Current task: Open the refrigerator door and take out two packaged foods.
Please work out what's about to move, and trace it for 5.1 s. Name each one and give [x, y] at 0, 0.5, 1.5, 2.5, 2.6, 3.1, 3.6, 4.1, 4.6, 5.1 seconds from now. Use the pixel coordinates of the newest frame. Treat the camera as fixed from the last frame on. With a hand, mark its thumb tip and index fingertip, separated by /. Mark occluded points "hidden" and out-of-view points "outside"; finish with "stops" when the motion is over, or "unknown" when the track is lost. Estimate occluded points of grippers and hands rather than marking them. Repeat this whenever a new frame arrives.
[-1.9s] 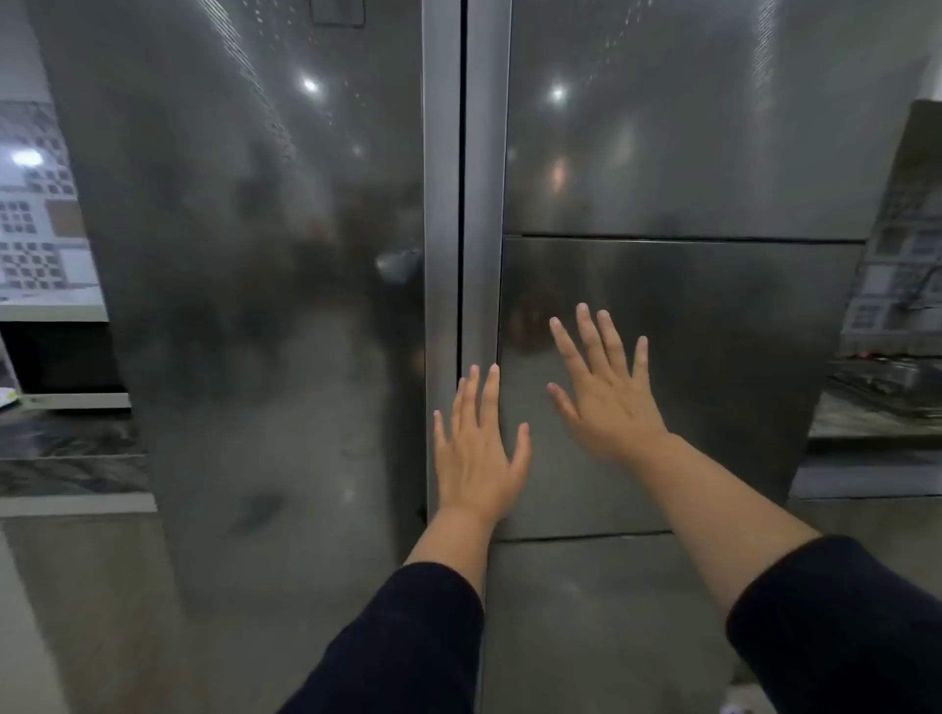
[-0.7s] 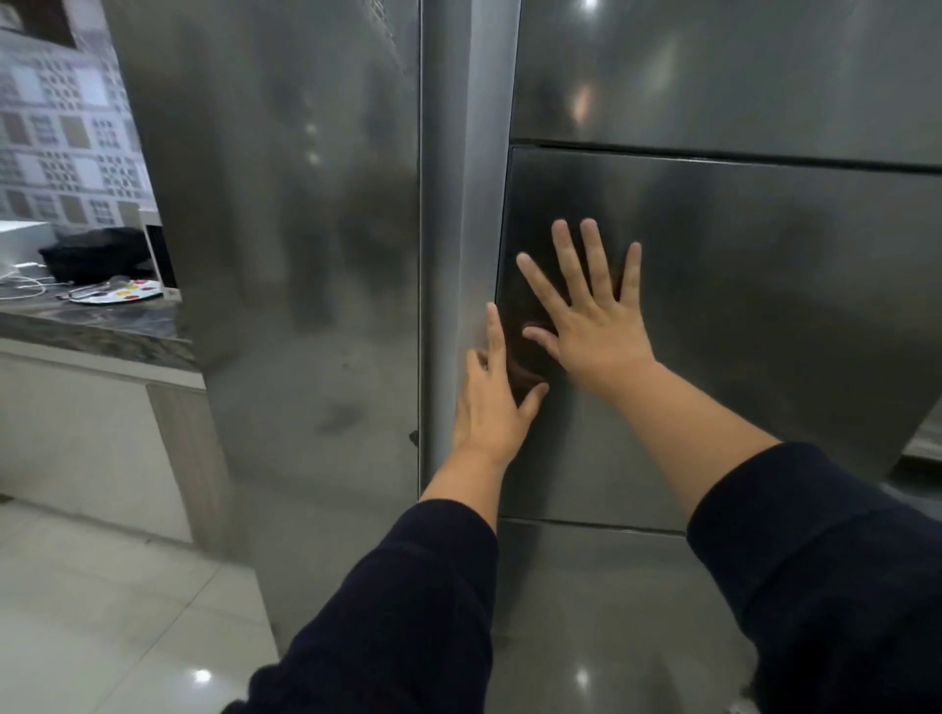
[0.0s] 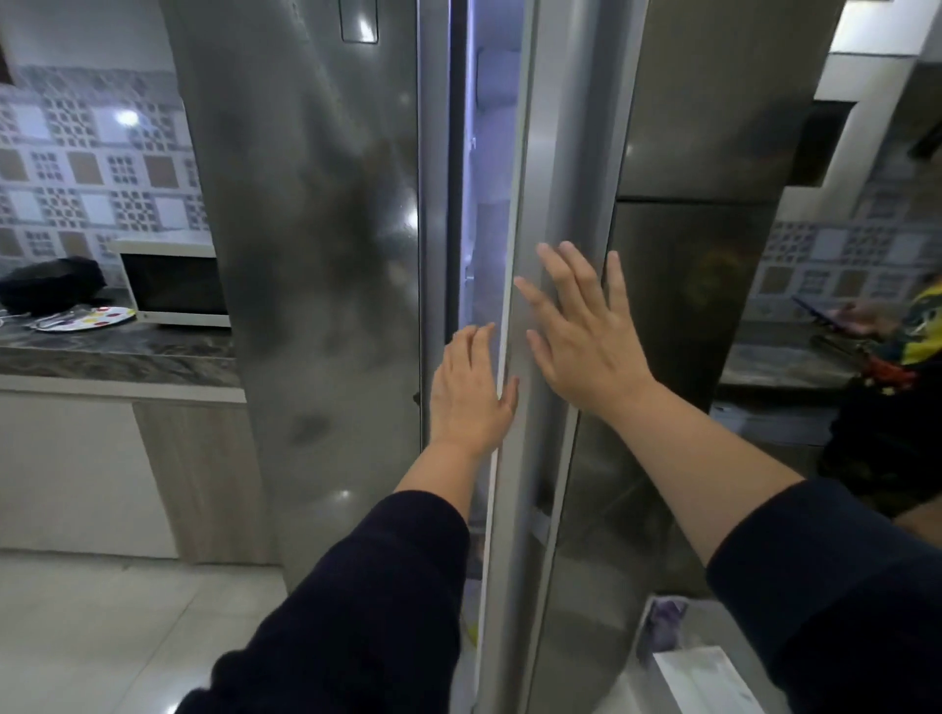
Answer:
stainless steel refrigerator door: [655, 353] [749, 362] outside [755, 376] stops
clear plastic sandwich package: hidden hidden [521, 260] [521, 260] [521, 260] [521, 260] [521, 256] [513, 254] [516, 251] [509, 348]
clear plastic sandwich package: hidden hidden [553, 261] [553, 261] [553, 261] [553, 261] [552, 259] [549, 260] [562, 260] [556, 350]
triangular sandwich: hidden hidden [521, 259] [521, 259] [521, 259] [521, 259] [523, 254] [515, 252] [520, 250] [512, 346]
left hand: [517, 373]/[488, 319] [634, 437]/[572, 313] [874, 500]/[826, 372] [491, 410]/[487, 401] [497, 394]/[494, 386] [522, 304]/[516, 293] [529, 256]/[522, 243] [520, 261]/[510, 237] [527, 260]/[514, 233] [526, 358]/[504, 325]
right hand: [533, 334]/[526, 276] [616, 368]/[606, 279] [876, 466]/[892, 331] [530, 418]/[528, 410] [531, 403]/[529, 396] [551, 307]/[549, 308] [551, 253]/[556, 245] [540, 262]/[551, 241] [551, 263]/[565, 238] [542, 354]/[555, 320]

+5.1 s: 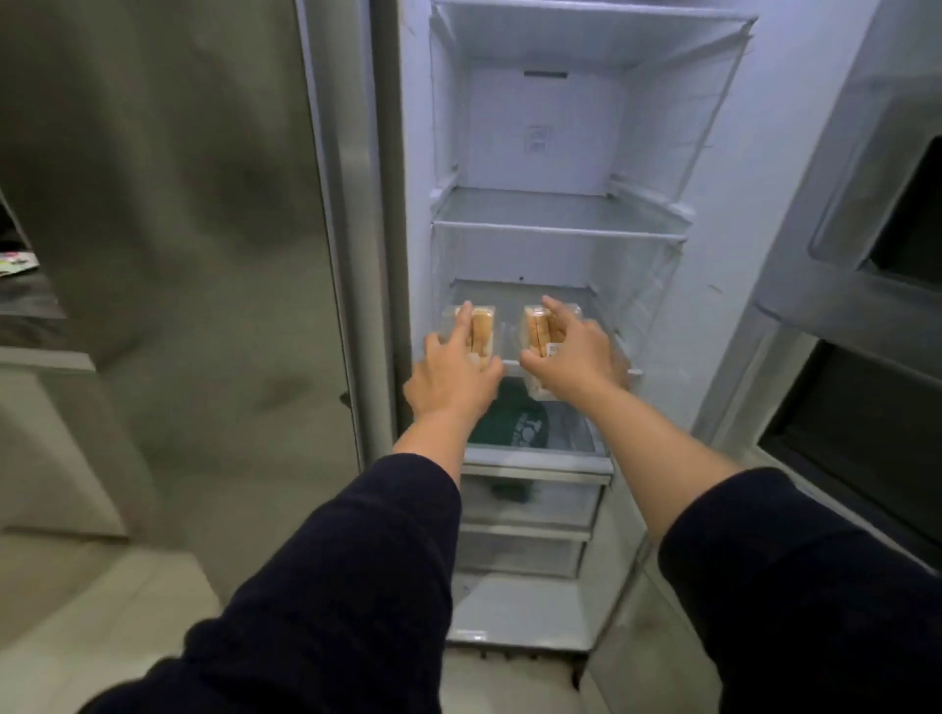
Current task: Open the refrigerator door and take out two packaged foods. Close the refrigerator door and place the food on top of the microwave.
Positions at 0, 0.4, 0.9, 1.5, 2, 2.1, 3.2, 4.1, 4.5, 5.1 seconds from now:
clear plastic sandwich package: [473, 336] [277, 467] outside outside outside outside [16, 120] [79, 138] [38, 134] hidden
clear plastic sandwich package: [546, 340] [387, 450] outside outside outside outside [61, 126] [116, 146] [76, 139] hidden
triangular sandwich: [478, 333] [285, 461] outside outside outside outside [19, 119] [82, 136] [38, 133] hidden
left hand: [498, 353]/[467, 298] [306, 488]/[265, 422] outside outside outside outside [34, 131]/[11, 97] [91, 139]/[79, 120] [39, 152]/[46, 144] outside
right hand: [523, 347]/[547, 292] [358, 467]/[378, 398] outside outside outside outside [48, 130]/[66, 98] [102, 139]/[128, 121] [71, 149]/[91, 149] outside

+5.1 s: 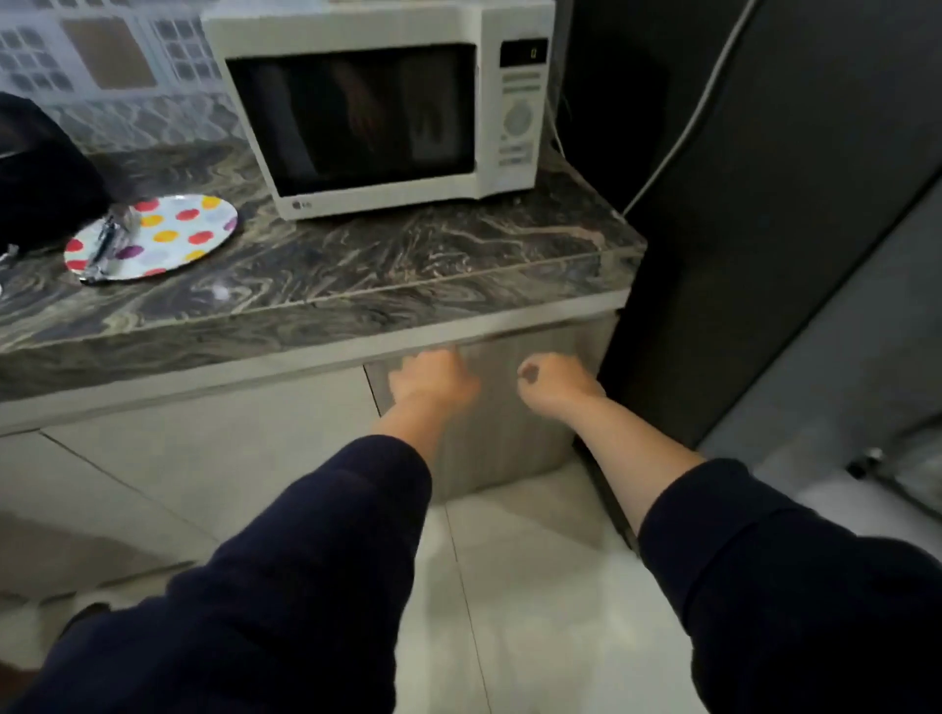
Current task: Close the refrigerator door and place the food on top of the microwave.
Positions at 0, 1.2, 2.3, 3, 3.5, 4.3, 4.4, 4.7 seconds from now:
left hand: [464, 373]/[458, 369] outside outside unknown
right hand: [520, 376]/[514, 376] outside outside unknown

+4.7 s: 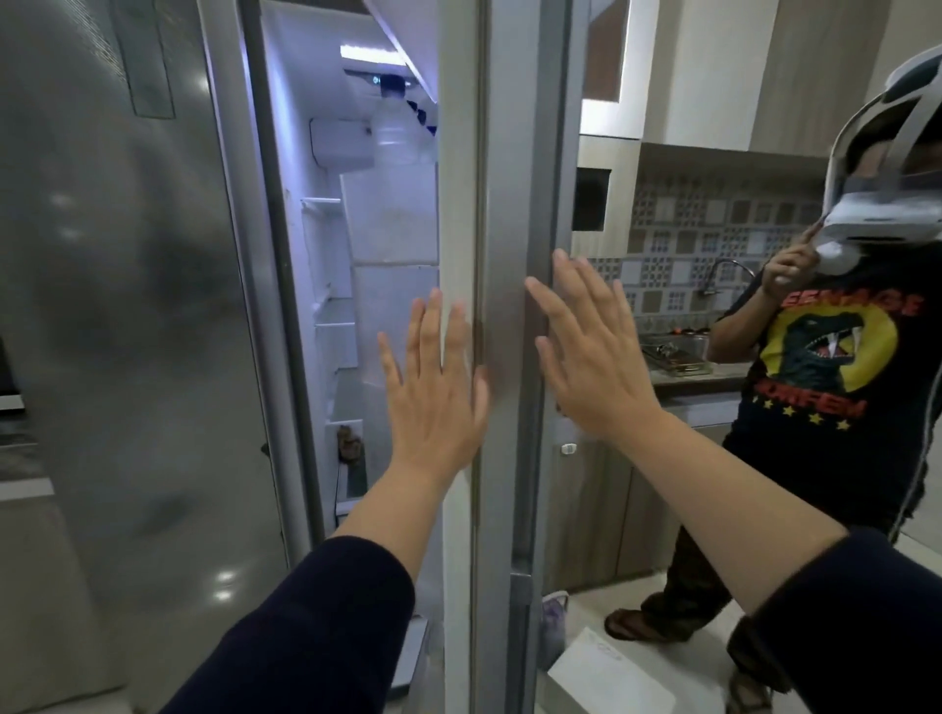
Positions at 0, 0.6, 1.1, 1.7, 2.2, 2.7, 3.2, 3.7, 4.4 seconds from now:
stainless steel refrigerator door: [500, 397] [457, 367] [440, 353] [463, 348] [366, 566] [366, 566] [366, 566] [366, 566] hidden
left hand: [479, 368]/[453, 299] [445, 337]/[448, 285] [379, 331]/[365, 283] [347, 321]/[331, 279] [323, 342]/[313, 305] [185, 661]/[167, 634] outside outside outside
right hand: [545, 335]/[537, 274] [453, 343]/[454, 296] [391, 336]/[389, 294] [357, 322]/[354, 284] [360, 341]/[353, 307] [285, 587]/[277, 590] outside outside outside

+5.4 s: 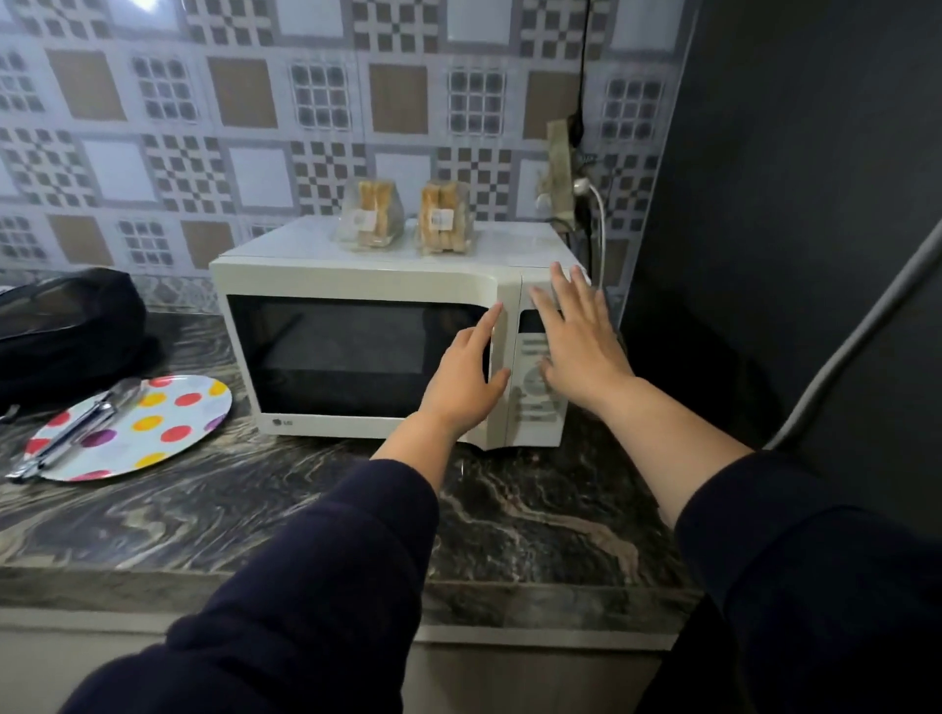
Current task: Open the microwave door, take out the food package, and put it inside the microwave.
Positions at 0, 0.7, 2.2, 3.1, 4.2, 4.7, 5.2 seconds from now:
clear plastic sandwich package: [372, 213] [372, 213] [372, 213] [372, 213] [372, 208] [359, 210] [327, 307]
clear plastic sandwich package: [443, 216] [443, 216] [443, 216] [443, 216] [437, 214] [440, 216] [451, 314]
white microwave door with dark window: [365, 356] [362, 355] [361, 387] [221, 456] [94, 465] stops
triangular sandwich: [377, 210] [377, 210] [377, 210] [377, 210] [376, 204] [362, 206] [333, 301]
left hand: [510, 365]/[497, 297] [496, 358]/[510, 283] [355, 285]/[341, 262] [161, 283]/[177, 303] [394, 205]/[361, 171] [376, 213]/[338, 167] [344, 317]/[289, 256]
right hand: [548, 351]/[538, 276] [530, 353]/[532, 266] [429, 321]/[439, 282] [142, 341]/[200, 386] [414, 194]/[439, 159] [419, 206]/[441, 170] [421, 296]/[456, 243]

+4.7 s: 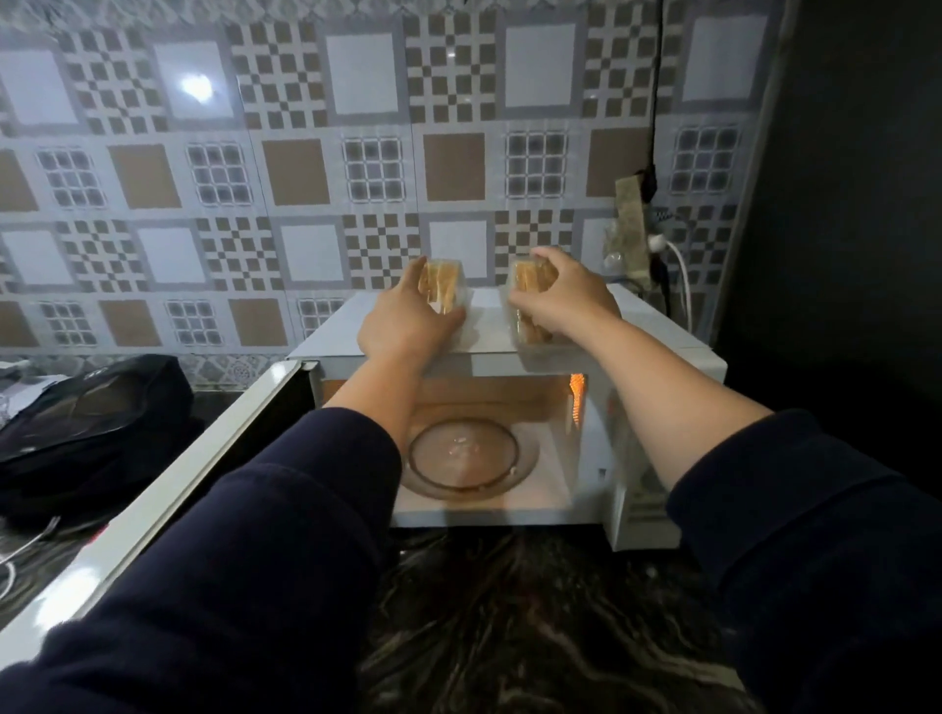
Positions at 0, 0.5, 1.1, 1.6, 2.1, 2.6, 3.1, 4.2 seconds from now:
clear plastic sandwich package: [437, 294] [430, 439] [451, 620] [453, 606] [448, 614] [448, 613] [449, 607] [439, 607]
clear plastic sandwich package: [536, 299] [603, 443] [584, 633] [568, 606] [578, 613] stops
triangular sandwich: [440, 290] [435, 431] [453, 613] [456, 596] [451, 601] [452, 599] [451, 595] [445, 569]
left hand: [459, 298]/[413, 250] [458, 454]/[386, 377] [479, 638]/[420, 566] [474, 612]/[426, 552] [434, 698]/[417, 589] [451, 695]/[412, 591] [444, 690]/[415, 589] [412, 497]/[432, 494]
right hand: [512, 290]/[531, 245] [564, 427]/[594, 350] [554, 633]/[576, 558] [540, 603]/[566, 535] [460, 695]/[453, 667] [456, 683]/[455, 685] [459, 673]/[462, 673] [429, 575]/[442, 533]

